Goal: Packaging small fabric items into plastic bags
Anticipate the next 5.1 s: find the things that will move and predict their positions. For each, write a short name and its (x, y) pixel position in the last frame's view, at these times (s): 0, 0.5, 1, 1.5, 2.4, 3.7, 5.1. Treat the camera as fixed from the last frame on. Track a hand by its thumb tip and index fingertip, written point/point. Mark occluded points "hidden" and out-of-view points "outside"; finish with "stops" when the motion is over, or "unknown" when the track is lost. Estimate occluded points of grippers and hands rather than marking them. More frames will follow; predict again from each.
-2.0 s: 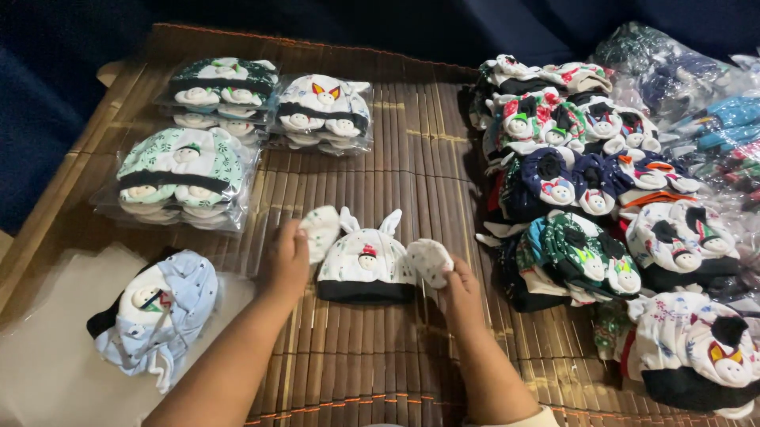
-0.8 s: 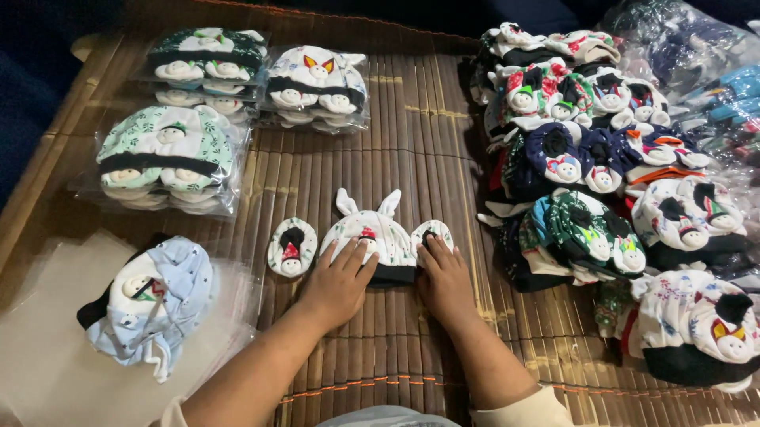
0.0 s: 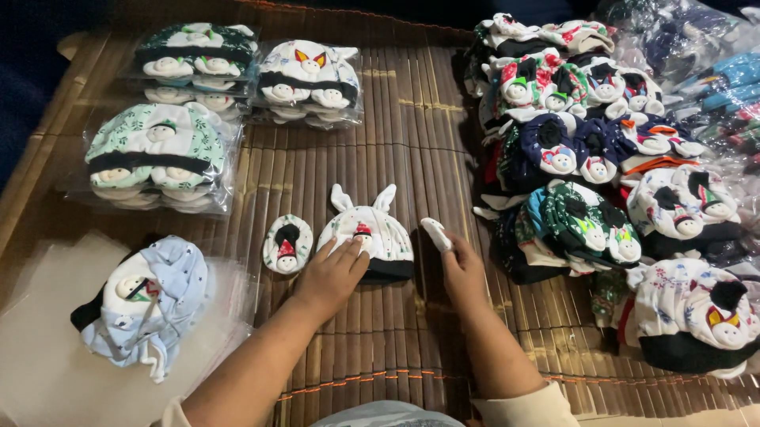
white baby bootie with snowman face: (436, 235) (397, 244) (393, 257) hidden hidden (383, 276) (383, 276)
white baby bootie with snowman face: (286, 243) (286, 243) (286, 243) (286, 243) (286, 243) (392, 225) (352, 268)
left hand: (357, 263)/(369, 250) (367, 238)/(368, 229) (377, 236)/(380, 227) (380, 257)/(385, 250) (345, 267)/(366, 246) (349, 268)/(365, 250) (348, 250)/(349, 242)
right hand: (448, 255)/(441, 236) (406, 279)/(397, 252) (382, 284)/(366, 267) (401, 287)/(396, 261) (387, 265)/(383, 245) (413, 225)/(407, 214) (356, 284)/(348, 256)

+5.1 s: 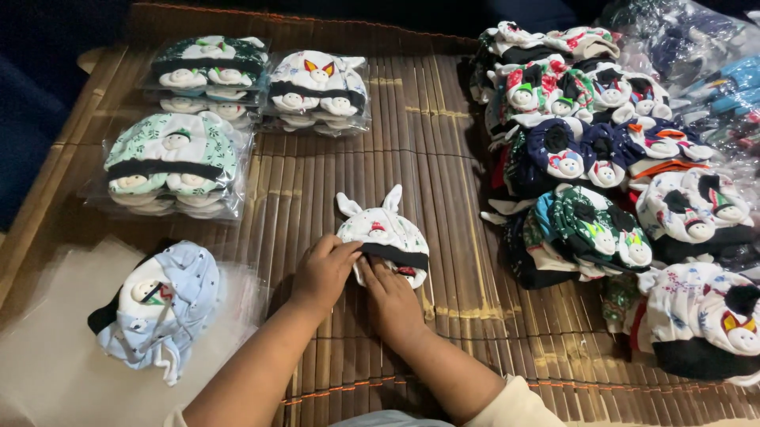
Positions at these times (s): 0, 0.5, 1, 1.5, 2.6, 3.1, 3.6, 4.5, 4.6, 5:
white baby hat with ears and black brim: (382, 237) (381, 236) (376, 236) (378, 237) (373, 238) (377, 242) (382, 247) (399, 259) (387, 261) (398, 259)
white baby bootie with snowman face: (408, 274) (408, 274) (408, 274) (408, 274) (408, 274) (408, 274) (397, 288) (427, 288) (429, 289) (436, 290)
white baby bootie with snowman face: (365, 270) (365, 270) (357, 282) (357, 282) (357, 282) (357, 282) (358, 288) (396, 304) (395, 308) (402, 304)
left hand: (360, 252)/(360, 245) (349, 266)/(355, 256) (349, 269)/(342, 256) (336, 264)/(342, 259) (372, 257)/(363, 215) (354, 252)/(338, 219) (353, 260)/(333, 230) (227, 377)/(210, 341) (222, 383)/(203, 352) (227, 330)/(227, 322)
right hand: (368, 287)/(359, 258) (347, 287)/(351, 272) (409, 273)/(404, 260) (419, 273)/(414, 263) (378, 260)/(380, 226) (409, 249)/(420, 231) (408, 258)/(428, 253) (433, 247)/(447, 229) (405, 255)/(417, 236) (300, 317)/(293, 297)

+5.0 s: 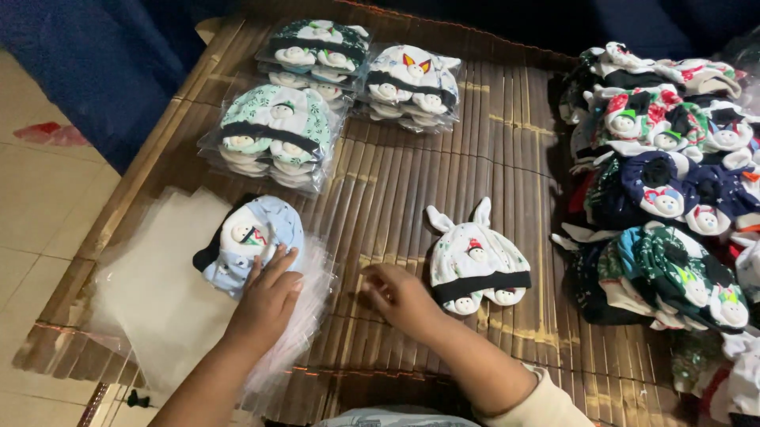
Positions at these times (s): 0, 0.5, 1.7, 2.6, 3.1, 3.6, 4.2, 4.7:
white baby hat with ears and black brim: (477, 259) (477, 259) (477, 259) (482, 253) (511, 250) stops
white baby bootie with snowman face: (463, 304) (463, 304) (463, 304) (460, 299) (511, 302) hidden hidden hidden
clear plastic bag: (267, 308) (271, 308) (419, 266) (405, 239) (405, 236) (402, 233) (387, 250) (383, 241)
left hand: (299, 288)/(299, 281) (301, 298)/(303, 260) (389, 281)/(390, 244) (419, 262)/(391, 243) (461, 287)/(479, 256) (463, 293)/(465, 282) (411, 334)/(406, 294) (392, 301)/(406, 277)
right hand: (368, 291)/(364, 271) (321, 279)/(313, 264) (486, 249)/(496, 226) (491, 259)/(520, 256) (524, 264)/(542, 243) (482, 297)/(491, 265) (493, 307)/(485, 282) (495, 314)/(496, 275)

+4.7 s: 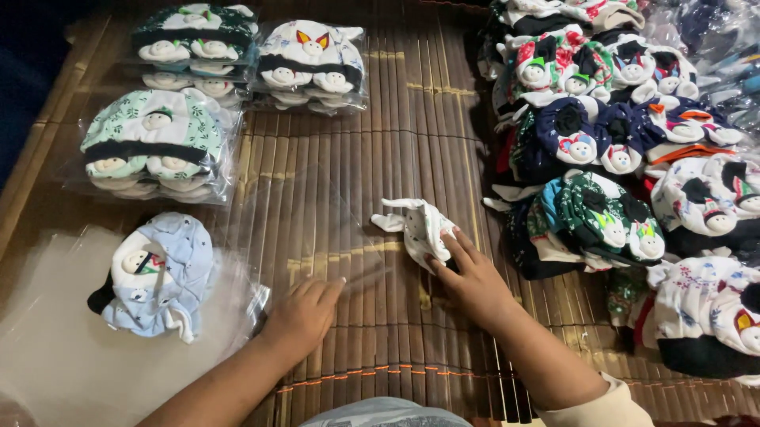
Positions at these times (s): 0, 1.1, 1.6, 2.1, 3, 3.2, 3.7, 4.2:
white baby hat with ears and black brim: (427, 234) (431, 302) (406, 321) (418, 285) (402, 269) (394, 268) (375, 267) (379, 251)
clear plastic bag: (311, 247) (330, 223) (331, 218) (331, 215) (332, 215) (329, 215) (331, 223) (347, 227)
left hand: (330, 307)/(340, 279) (349, 265)/(363, 240) (349, 266)/(365, 243) (355, 275)/(373, 249) (354, 266)/(364, 233) (343, 258)/(348, 230) (343, 249)/(339, 213) (374, 259)/(386, 225)
right hand: (436, 296)/(430, 258) (469, 345)/(443, 313) (455, 359)/(422, 328) (450, 322)/(427, 287) (421, 308)/(410, 273) (412, 313)/(401, 275) (401, 315)/(394, 266) (406, 302)/(401, 257)

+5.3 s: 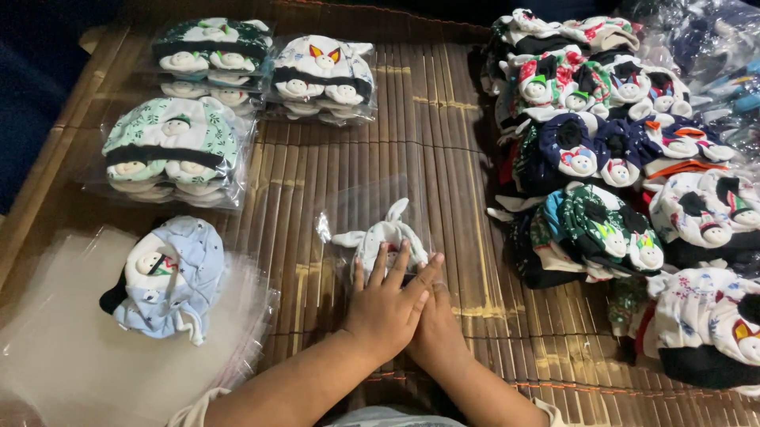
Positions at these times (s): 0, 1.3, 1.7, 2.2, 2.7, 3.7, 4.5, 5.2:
white baby hat with ears and black brim: (389, 248) (379, 225) (374, 215) (372, 210) (375, 207) (380, 223) (376, 223) (375, 226)
white baby bootie with snowman face: hidden hidden hidden hidden (402, 238) (402, 259) (393, 265) (391, 267)
white baby bootie with snowman face: hidden (359, 274) (359, 262) (357, 256) (363, 250) (360, 265) (365, 272) (364, 272)
clear plastic bag: (375, 237) (381, 238) (380, 237) (378, 236) (382, 240) (383, 257) (376, 269) (375, 269)
left hand: (427, 296)/(438, 257) (433, 309)/(450, 280) (433, 314)/(453, 286) (432, 309)/(451, 282) (348, 257)/(336, 222) (335, 237)/(330, 209) (373, 237)/(376, 196) (373, 238)/(359, 195)
right hand: (402, 313)/(417, 273) (371, 269)/(369, 242) (367, 256)/(362, 234) (364, 265)/(361, 237) (438, 373)/(413, 348) (439, 237)/(448, 235) (380, 228)/(381, 196) (380, 230)/(390, 197)

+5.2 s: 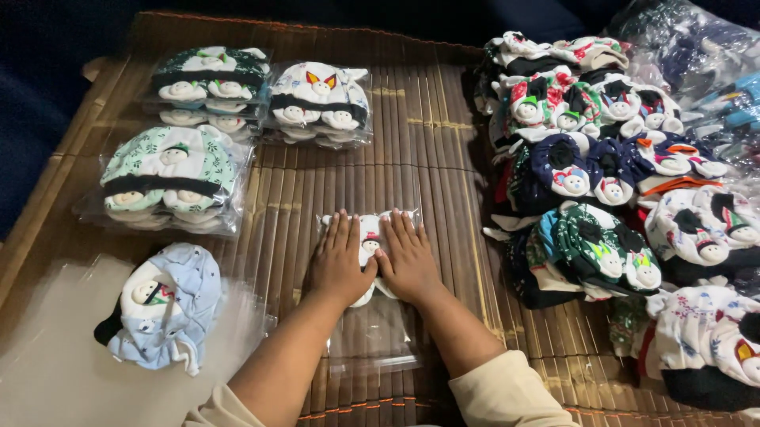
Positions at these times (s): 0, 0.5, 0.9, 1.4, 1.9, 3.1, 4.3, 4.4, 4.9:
white baby bootie with snowman face: (388, 289) (396, 287) (399, 285) (402, 286) (400, 287) (402, 288) (409, 271) (408, 273) (401, 288)
white baby bootie with snowman face: (361, 297) (358, 293) (355, 291) (354, 292) (352, 293) (353, 294) (358, 273) (357, 274) (355, 285)
clear plastic bag: (373, 292) (374, 291) (380, 285) (379, 285) (379, 286) (378, 285) (380, 257) (380, 250) (380, 258)
left hand: (369, 261)/(355, 218) (362, 247)/(359, 216) (322, 271)/(308, 276) (326, 308)/(324, 306) (320, 306)/(319, 303) (318, 303)/(317, 298) (318, 285)/(321, 278) (319, 285)/(322, 279) (323, 300)/(321, 291)
right hand: (377, 253)/(385, 219) (380, 246)/(394, 210) (430, 273)/(436, 270) (438, 301)/(440, 301) (438, 305)/(437, 301) (436, 300)/(436, 299) (451, 287)/(453, 282) (446, 293)/(448, 286) (437, 297)/(440, 295)

